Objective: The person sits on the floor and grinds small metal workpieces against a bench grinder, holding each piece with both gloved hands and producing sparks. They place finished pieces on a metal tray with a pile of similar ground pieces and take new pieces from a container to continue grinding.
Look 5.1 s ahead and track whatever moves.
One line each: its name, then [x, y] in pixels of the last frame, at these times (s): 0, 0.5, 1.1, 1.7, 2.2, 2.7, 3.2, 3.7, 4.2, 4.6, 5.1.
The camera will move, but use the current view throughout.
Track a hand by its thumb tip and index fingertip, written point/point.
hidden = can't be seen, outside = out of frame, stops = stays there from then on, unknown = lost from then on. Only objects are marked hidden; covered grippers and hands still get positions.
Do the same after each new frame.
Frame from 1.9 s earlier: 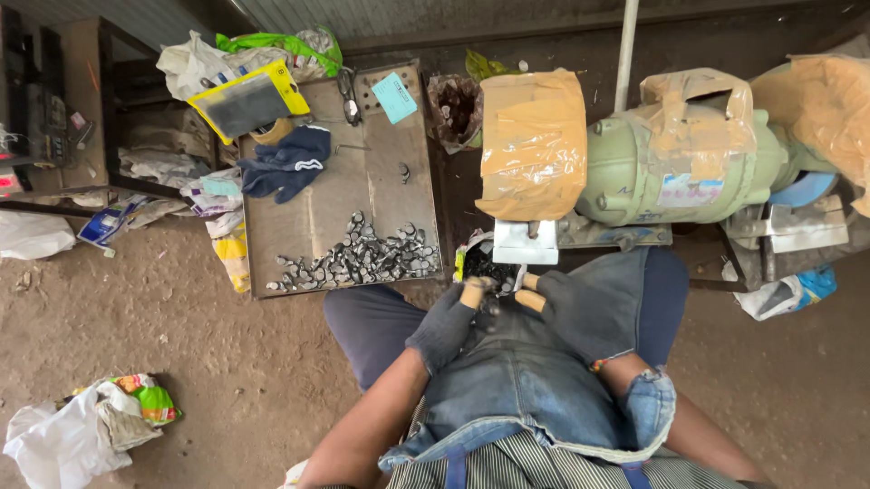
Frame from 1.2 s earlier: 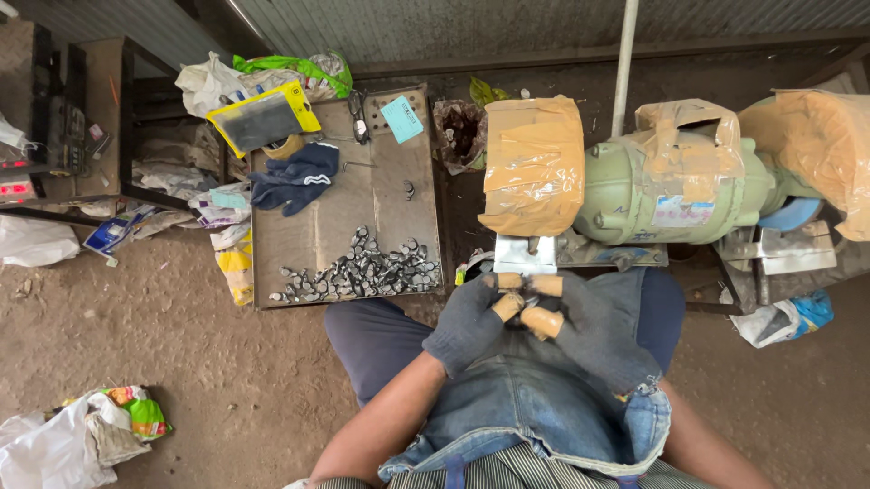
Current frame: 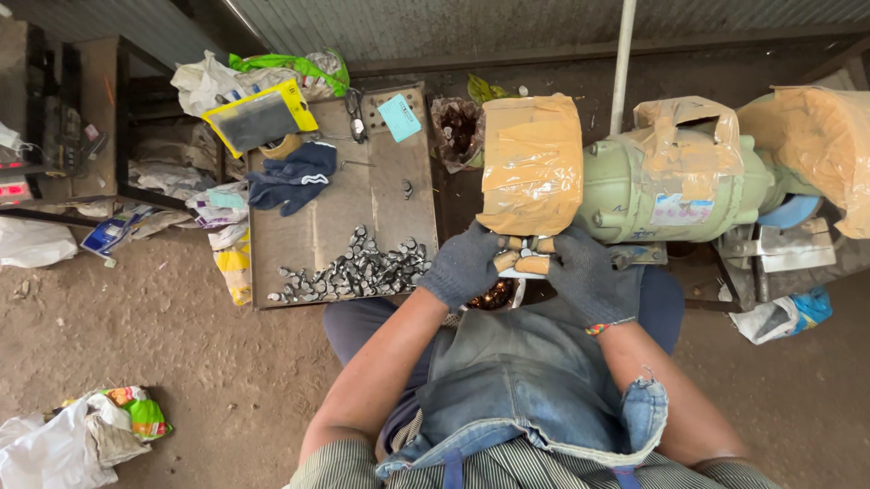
handful of small metal pieces: hidden [473, 301] [464, 274] hidden hidden [480, 325] hidden hidden hidden hidden hidden
small metal workpiece: hidden [502, 313] [520, 295] [530, 246] [526, 246] hidden hidden hidden hidden hidden hidden
small metal workpiece: hidden hidden hidden hidden hidden hidden [536, 266] [529, 244] [521, 275] hidden hidden
left hand: [513, 261]/[513, 246] [433, 280]/[457, 274] [435, 249]/[453, 253] [518, 254]/[519, 239] [513, 256]/[513, 242] [450, 273]/[486, 282] [504, 273]/[488, 244] [519, 253]/[517, 237] [508, 290]/[510, 270] [403, 263]/[402, 239] [510, 301]/[515, 274]
right hand: [534, 260]/[539, 243] [495, 336]/[490, 299] [516, 313]/[525, 280] [535, 262]/[543, 250] [541, 252]/[537, 236] [495, 351]/[484, 303] [532, 282]/[542, 259] [527, 260]/[536, 241] [528, 291]/[537, 274] [510, 325]/[513, 309] [509, 321]/[506, 294]

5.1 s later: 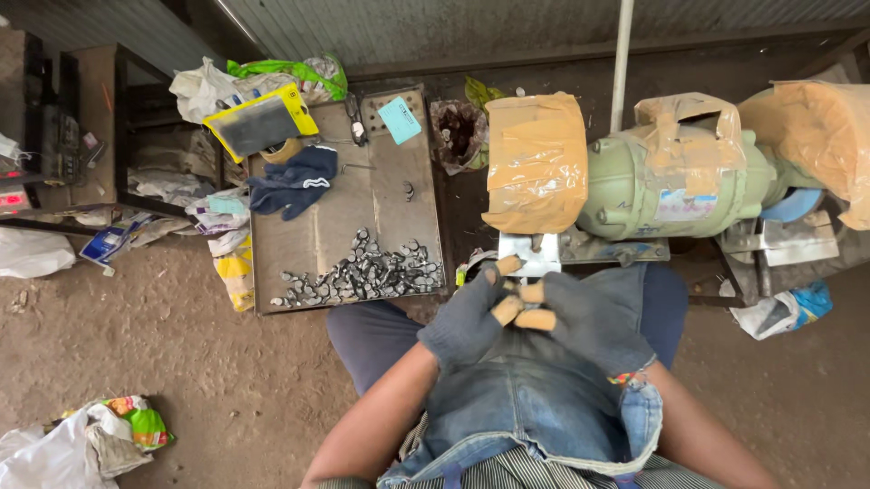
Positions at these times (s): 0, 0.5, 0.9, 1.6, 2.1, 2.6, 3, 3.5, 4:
small metal workpiece: [517, 288] [537, 245] [529, 264] hidden hidden hidden hidden hidden hidden
left hand: [522, 302]/[525, 275] [526, 255]/[524, 240] [516, 283]/[518, 265] [452, 280]/[438, 253] [523, 256]/[514, 240] [520, 272]/[519, 254] [406, 261]/[394, 229] [483, 292]/[475, 254] [523, 260]/[512, 238]
right hand: [521, 322]/[517, 294] [542, 265]/[553, 253] [534, 288]/[542, 267] [519, 322]/[521, 289] [541, 266]/[553, 254] [533, 270]/[546, 252] [522, 328]/[526, 309] [517, 324]/[522, 283] [538, 268]/[550, 247]

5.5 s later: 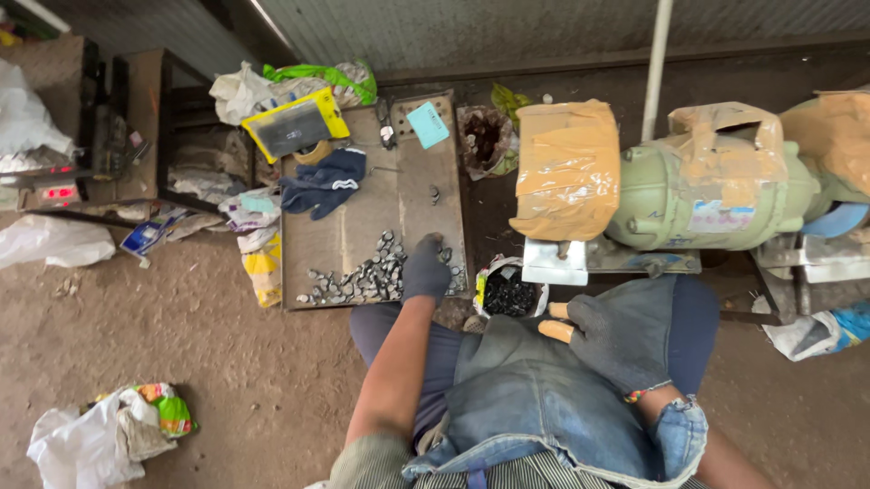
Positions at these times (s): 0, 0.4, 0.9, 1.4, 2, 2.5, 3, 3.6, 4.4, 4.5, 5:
small metal workpiece: hidden [558, 275] [559, 251] hidden hidden hidden hidden hidden hidden hidden hidden
small metal workpiece: hidden hidden hidden hidden hidden [549, 295] [562, 253] hidden hidden hidden hidden
small metal workpiece: hidden hidden hidden hidden hidden hidden hidden hidden hidden [559, 296] [564, 252]
left hand: [438, 247]/[441, 220] [543, 281]/[537, 260] [537, 257]/[541, 243] [496, 299]/[505, 289] [450, 259]/[457, 233] [543, 305]/[533, 251] [549, 263]/[548, 251] [515, 310]/[521, 296] [500, 297]/[505, 277] [541, 328]/[559, 306] [549, 262]/[550, 247]
right hand: [545, 328]/[559, 315] [558, 295]/[567, 266] [565, 264]/[571, 249] [552, 328]/[561, 315] [545, 332]/[555, 316] [553, 322]/[556, 290] [569, 264]/[569, 248] [555, 328]/[557, 310] [542, 315]/[543, 293] [556, 300]/[545, 288] [566, 270]/[571, 250]

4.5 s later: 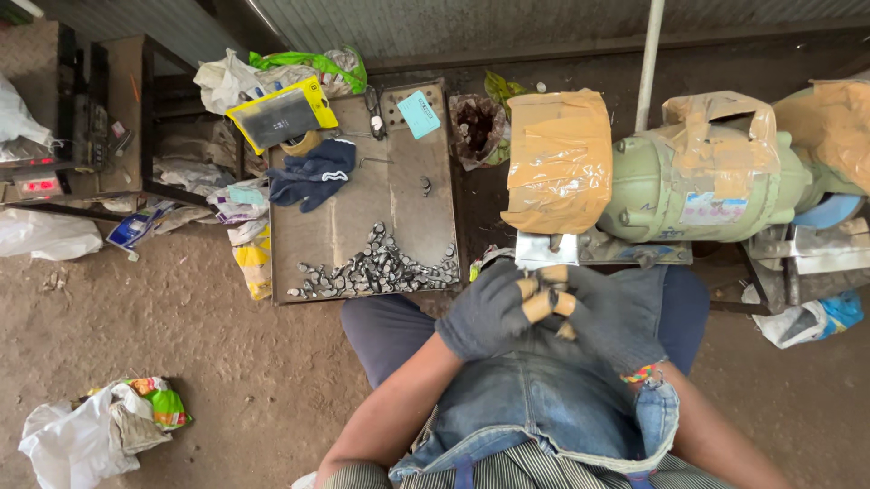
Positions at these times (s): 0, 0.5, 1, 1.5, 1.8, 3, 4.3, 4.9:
small metal workpiece: [549, 289] [555, 245] [554, 249] hidden hidden hidden hidden hidden
small metal workpiece: hidden hidden hidden hidden hidden [550, 292] [554, 270] hidden
left hand: [531, 322]/[549, 300] [541, 255]/[541, 239] [539, 265]/[540, 248] [459, 252]/[452, 228] [476, 269]/[465, 234] [539, 291]/[542, 281] [536, 289]/[540, 267] [451, 268]/[449, 246]
right hand: [546, 294]/[536, 282] [557, 263]/[561, 243] [557, 264]/[564, 245] [532, 322]/[540, 306] [530, 325]/[536, 293] [553, 321]/[552, 290] [559, 292]/[567, 276] [535, 321]/[540, 300]

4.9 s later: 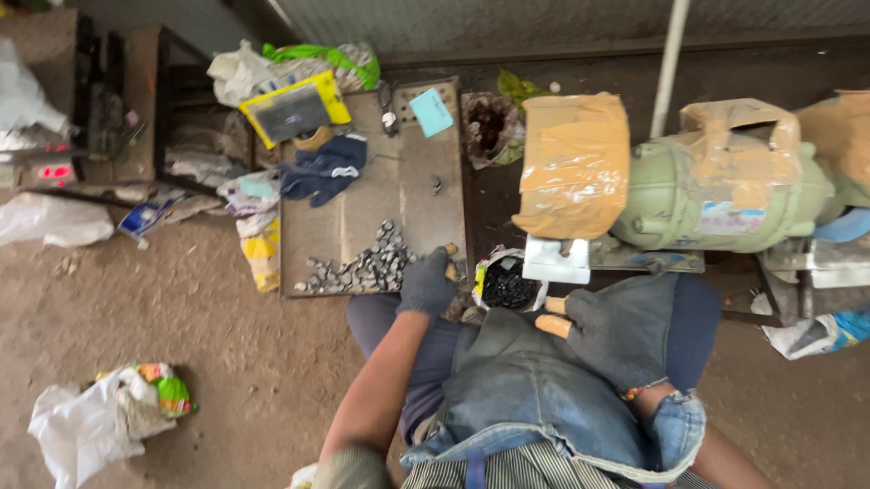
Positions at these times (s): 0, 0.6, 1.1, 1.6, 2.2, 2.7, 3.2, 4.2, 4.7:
small metal workpiece: hidden [567, 250] [562, 285] hidden hidden hidden hidden hidden hidden
small metal workpiece: hidden hidden hidden hidden [564, 271] [568, 251] [563, 254] hidden hidden
small metal workpiece: hidden hidden hidden hidden hidden hidden hidden [548, 305] [566, 254]
left hand: [459, 268]/[458, 247] [554, 261]/[551, 246] [540, 297]/[548, 276] [470, 285]/[474, 262] [547, 278]/[541, 257] [555, 263]/[552, 244] [549, 271]/[552, 253] [542, 312]/[539, 266] [544, 261]/[545, 249]
right hand: [541, 324]/[548, 303] [562, 270]/[577, 252] [556, 302]/[578, 294] [540, 325]/[549, 309] [565, 293]/[571, 269] [564, 268]/[579, 252] [565, 275]/[575, 254] [550, 332]/[549, 300] [562, 286]/[576, 256]

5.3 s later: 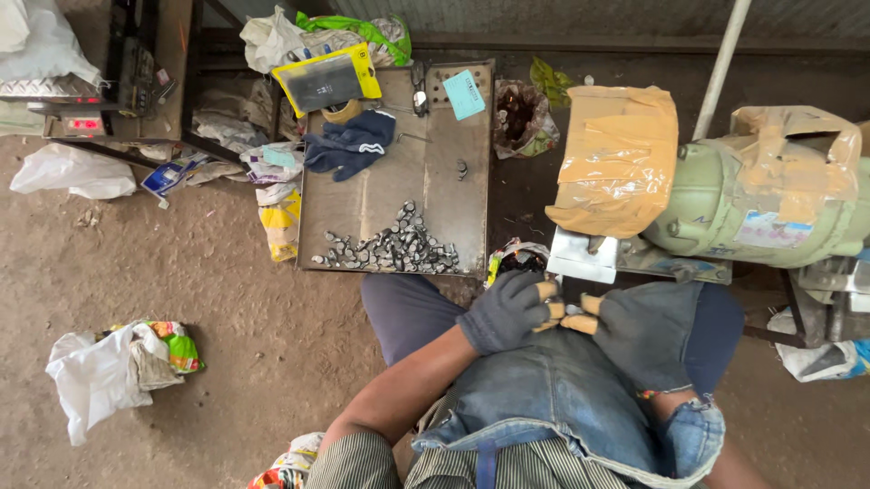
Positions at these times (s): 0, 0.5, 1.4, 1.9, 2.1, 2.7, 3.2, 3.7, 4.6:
left hand: [553, 314]/[566, 300] [496, 258]/[490, 246] [570, 254]/[569, 241] [483, 272]/[485, 250] [461, 252]/[471, 241] [575, 260]/[566, 237] [570, 259]/[572, 242] [459, 267]/[470, 250] [585, 294]/[578, 239]
right hand: [575, 324]/[584, 301] [566, 322]/[576, 296] [596, 261]/[609, 248] [564, 319]/[576, 303] [562, 321]/[573, 306] [594, 275]/[611, 260] [594, 259]/[608, 243] [567, 318]/[576, 310] [594, 293]/[606, 282]

